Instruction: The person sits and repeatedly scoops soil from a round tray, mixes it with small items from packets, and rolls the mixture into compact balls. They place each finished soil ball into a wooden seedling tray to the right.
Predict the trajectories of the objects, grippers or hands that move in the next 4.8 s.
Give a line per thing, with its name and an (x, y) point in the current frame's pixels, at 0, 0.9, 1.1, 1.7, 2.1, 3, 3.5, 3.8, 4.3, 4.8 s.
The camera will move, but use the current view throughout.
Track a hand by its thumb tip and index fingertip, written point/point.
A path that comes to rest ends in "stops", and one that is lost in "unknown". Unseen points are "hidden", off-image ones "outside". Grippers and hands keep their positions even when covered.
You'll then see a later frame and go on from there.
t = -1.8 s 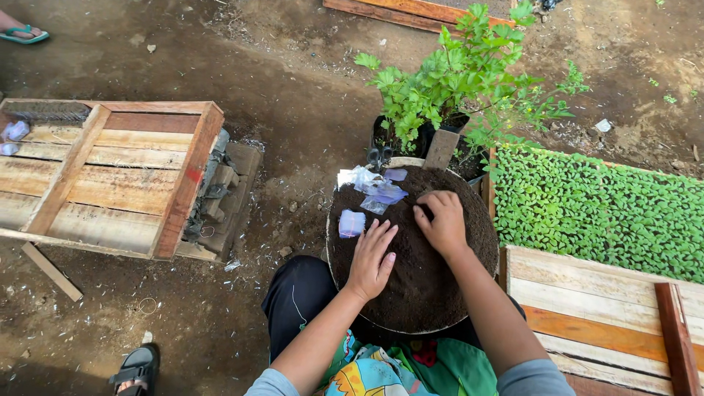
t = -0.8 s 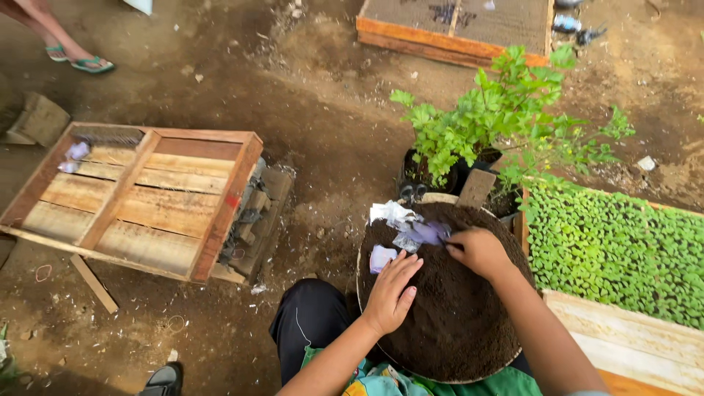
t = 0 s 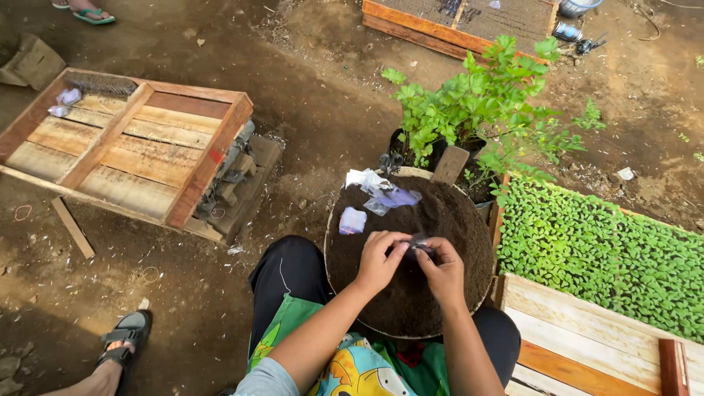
small translucent purple plastic bag: (419, 243) (418, 269) (412, 265) (410, 268) (414, 268) (416, 254) (414, 253) (422, 256) (435, 260) (429, 253)
left hand: (408, 246)/(410, 238) (407, 259)/(416, 256) (404, 258)/(407, 260) (406, 266)/(407, 265) (422, 276)/(414, 260) (408, 251)/(410, 243) (402, 246)/(398, 250) (413, 246)/(417, 243) (427, 250)/(430, 250) (422, 251)/(424, 245)
right hand: (418, 252)/(423, 245) (422, 269)/(424, 267) (419, 271)/(421, 267) (409, 279)/(411, 274) (411, 291)/(414, 273) (406, 289)/(413, 259) (471, 245)/(477, 232) (470, 239)/(469, 228) (493, 212)/(473, 197) (453, 201)/(447, 208)

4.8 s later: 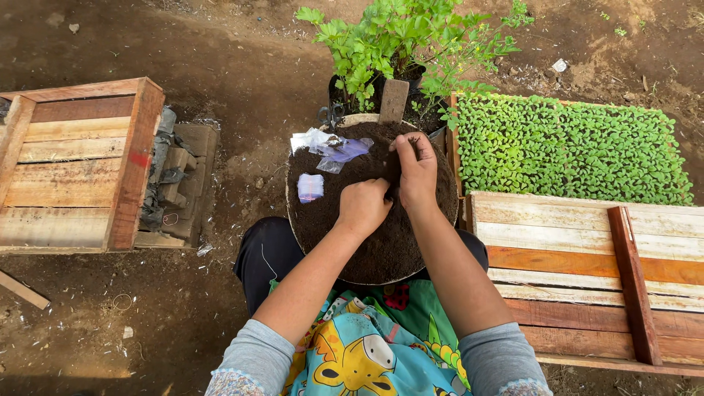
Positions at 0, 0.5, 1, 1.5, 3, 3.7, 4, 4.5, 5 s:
small translucent purple plastic bag: (391, 197) (383, 196) (381, 195) (384, 199) (461, 206) (477, 201) stops
small translucent purple plastic bag: hidden hidden hidden hidden (381, 176) (396, 201) (377, 215) stops
left hand: (385, 197)/(385, 190) (385, 196)/(386, 190) (381, 192)/(388, 189) (381, 199)/(387, 198) (372, 172)/(375, 171) (383, 196)/(386, 194) (370, 208)/(373, 205) (370, 213)/(370, 216) (373, 217)/(373, 218)
right hand: (400, 138)/(397, 146) (411, 174)/(416, 162) (421, 145)/(411, 151) (381, 220)/(384, 183) (464, 207)/(472, 204) (410, 203)/(410, 181) (388, 208)/(386, 208) (384, 219)/(388, 211) (371, 246)/(372, 230)

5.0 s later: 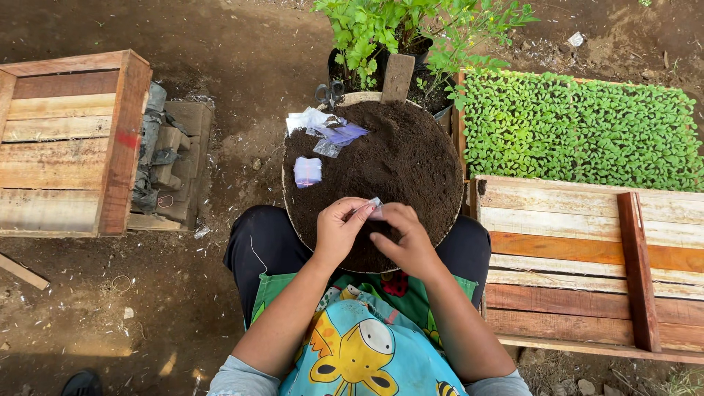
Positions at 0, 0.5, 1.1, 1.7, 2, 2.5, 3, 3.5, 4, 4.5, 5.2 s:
small translucent purple plastic bag: (375, 208) (384, 199) (381, 184) (389, 177) (393, 174) (395, 174) (397, 171) (405, 173) (478, 182) (490, 189) (489, 182)
left hand: (373, 205)/(373, 207) (377, 197)/(383, 184) (375, 170)/(374, 169) (396, 171)/(399, 157) (392, 170)/(391, 157) (391, 169)/(392, 164) (392, 163)/(393, 157) (389, 170)/(393, 168) (415, 176)/(426, 156) (371, 156)/(378, 136) (333, 127)/(337, 112)
right hand: (371, 236)/(372, 219) (379, 235)/(384, 207) (437, 161)/(435, 147) (438, 100)/(412, 97) (415, 107)/(409, 124) (406, 161)/(410, 155) (438, 113)/(427, 120) (409, 193)/(404, 155) (456, 189)/(470, 171) (481, 193)/(488, 194) (481, 185)/(494, 180)

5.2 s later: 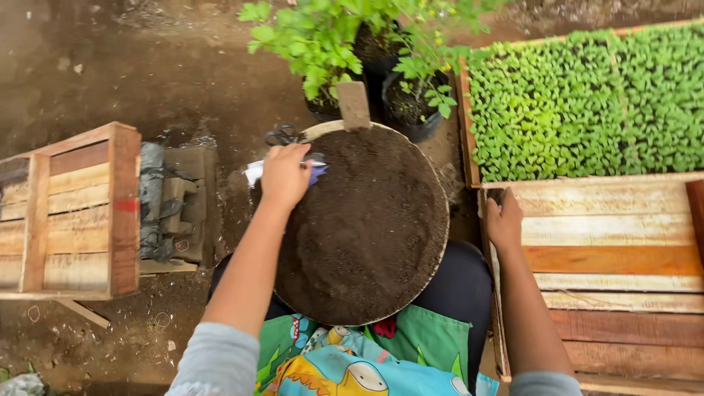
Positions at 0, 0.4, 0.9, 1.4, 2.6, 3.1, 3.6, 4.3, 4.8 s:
small translucent purple plastic bag: (316, 169) (314, 165) (310, 254) (327, 275) (327, 266) (313, 250) (329, 251) (332, 242) (334, 236)
left hand: (309, 163)/(310, 147) (317, 160)/(319, 146) (312, 251)/(314, 215) (333, 262)/(332, 259) (329, 258)/(331, 238) (307, 234)/(308, 238) (329, 226)/(332, 223) (344, 225)/(349, 214) (337, 229)/(344, 218)
right hand: (487, 199)/(506, 188) (452, 215)/(465, 185) (329, 245)/(328, 241) (342, 263)/(347, 257) (340, 279)/(339, 259) (348, 224)/(334, 204) (394, 197)/(388, 187) (367, 164)/(353, 173) (375, 184)/(379, 169)

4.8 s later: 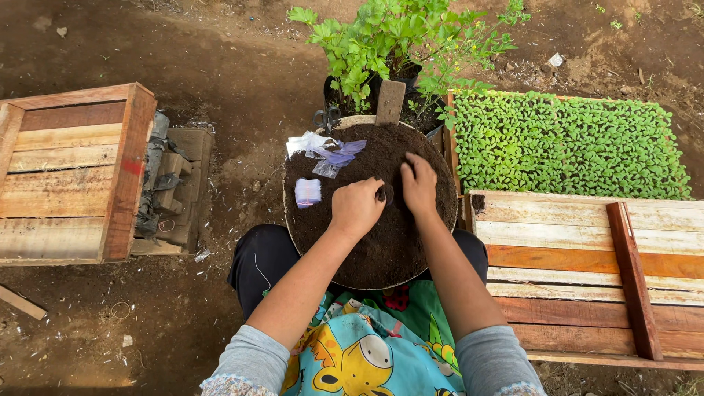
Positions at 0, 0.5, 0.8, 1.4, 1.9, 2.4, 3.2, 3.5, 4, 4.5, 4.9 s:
small translucent purple plastic bag: (383, 194) (382, 195) (375, 190) (439, 195) (496, 212) (471, 207) (483, 201) stops
small translucent purple plastic bag: hidden hidden hidden (336, 163) (290, 187) (304, 180) (352, 207) (361, 218) (365, 226) (373, 218) (367, 197)
left hand: (377, 194)/(382, 187) (382, 192)/(384, 185) (373, 188)/(378, 184) (330, 179)/(334, 166) (296, 183)/(298, 180) (306, 177)/(310, 175) (350, 218)/(338, 195) (355, 217)/(358, 218) (361, 226)/(362, 225) (378, 222)/(367, 206) (353, 192)/(351, 194)
right hand: (404, 165)/(406, 155) (423, 149)/(410, 156) (394, 176)/(390, 169) (432, 199)/(439, 181) (491, 216)/(500, 213) (471, 206)/(478, 206) (362, 202)/(359, 201) (366, 218)/(366, 212) (372, 233)/(370, 227) (372, 239)/(377, 220) (412, 228)/(431, 205)

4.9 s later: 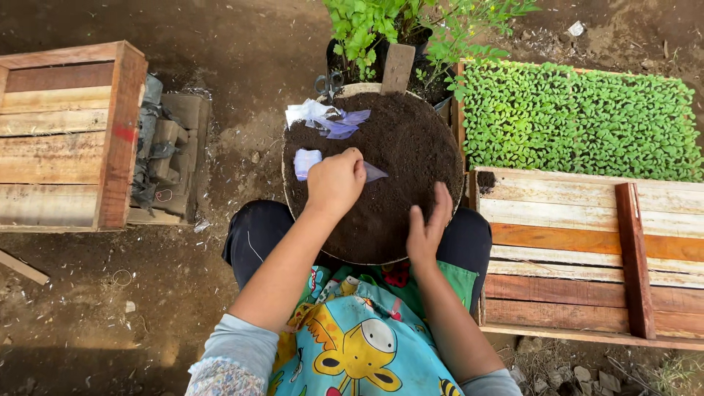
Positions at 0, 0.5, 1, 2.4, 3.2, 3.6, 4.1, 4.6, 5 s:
small translucent purple plastic bag: (373, 173) (382, 167) (397, 163) (369, 155) (470, 181) (506, 193) (483, 186) (505, 178) (505, 178)
small translucent purple plastic bag: hidden hidden (358, 105) (358, 105) (360, 105) (341, 109) (379, 110) (385, 158) (379, 180)
left hand: (359, 167)/(356, 169) (370, 157)/(370, 153) (385, 153)/(388, 146) (371, 157)/(375, 156) (359, 109)/(361, 100) (340, 114)/(338, 111) (369, 107)/(375, 101) (371, 151)/(375, 150) (366, 179)/(365, 147)
right hand: (418, 206)/(439, 183) (430, 143)/(417, 133) (430, 94)/(408, 85) (414, 126)/(395, 117) (462, 183)/(478, 166) (501, 193)/(511, 191) (484, 181)/(490, 186) (410, 173)/(406, 151) (393, 177)/(387, 177)

